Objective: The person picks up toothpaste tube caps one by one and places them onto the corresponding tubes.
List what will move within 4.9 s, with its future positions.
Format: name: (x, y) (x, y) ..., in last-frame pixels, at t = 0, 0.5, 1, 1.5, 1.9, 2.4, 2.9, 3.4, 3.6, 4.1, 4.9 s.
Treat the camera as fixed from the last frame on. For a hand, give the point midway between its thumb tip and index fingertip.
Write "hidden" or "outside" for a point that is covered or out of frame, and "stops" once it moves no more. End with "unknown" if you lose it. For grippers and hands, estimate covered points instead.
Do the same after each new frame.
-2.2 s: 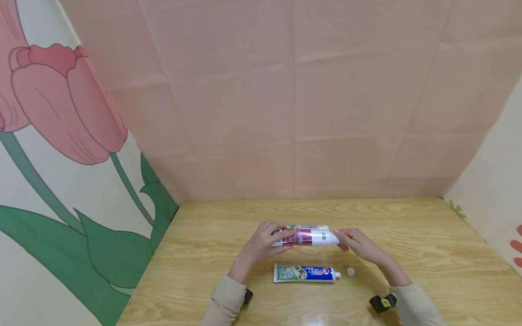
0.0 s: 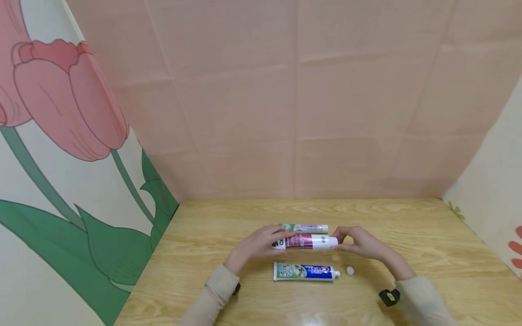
left hand: (300, 244) (298, 245) (296, 247) (295, 249) (294, 249) (293, 249) (293, 249) (293, 248) (294, 250) (299, 260) (304, 271)
right hand: (343, 246) (342, 247) (341, 249) (341, 250) (342, 250) (342, 250) (342, 250) (346, 243) (349, 247) (352, 254) (358, 269)

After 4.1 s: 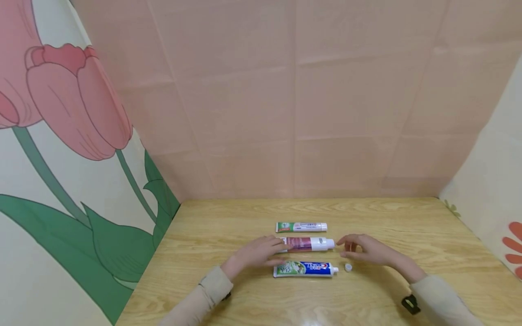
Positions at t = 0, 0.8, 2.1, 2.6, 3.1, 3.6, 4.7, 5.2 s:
blue and green toothpaste tube: (304, 268) (304, 268) (305, 269) (305, 269) (305, 269) (305, 268) (301, 255) (299, 252)
small white toothpaste cap: (348, 267) (348, 267) (348, 265) (347, 263) (346, 261) (344, 258) (338, 255) (334, 251)
left hand: (298, 256) (303, 267) (309, 271) (309, 270) (309, 269) (308, 268) (303, 255) (300, 253)
right hand: (350, 250) (356, 265) (356, 268) (356, 266) (354, 266) (353, 261) (346, 258) (341, 255)

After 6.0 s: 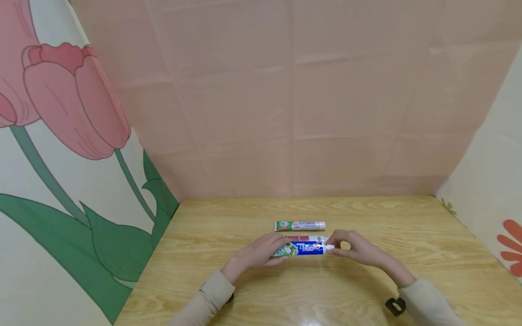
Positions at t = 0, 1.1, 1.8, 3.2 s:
blue and green toothpaste tube: (298, 249) (296, 240) (296, 238) (294, 234)
small white toothpaste cap: (330, 247) (328, 240) (328, 239) (327, 232)
left hand: (300, 250) (302, 243) (301, 243) (297, 238)
right hand: (338, 250) (336, 242) (341, 240) (334, 234)

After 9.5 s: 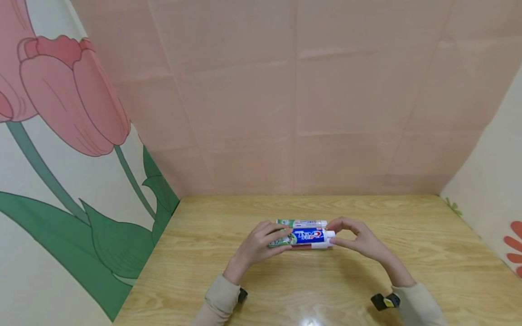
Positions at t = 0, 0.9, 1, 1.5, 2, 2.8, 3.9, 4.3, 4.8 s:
blue and green toothpaste tube: (297, 236) (297, 236) (297, 236) (297, 237) (297, 236) (303, 240) (306, 250) (306, 253) (307, 258)
small white toothpaste cap: (330, 235) (330, 234) (330, 234) (331, 235) (330, 234) (336, 239) (338, 248) (337, 252) (338, 257)
left hand: (301, 241) (301, 241) (301, 241) (302, 242) (301, 242) (308, 244) (306, 253) (305, 257) (305, 262)
right hand: (339, 235) (341, 235) (341, 236) (342, 238) (342, 236) (344, 242) (347, 252) (347, 256) (349, 259)

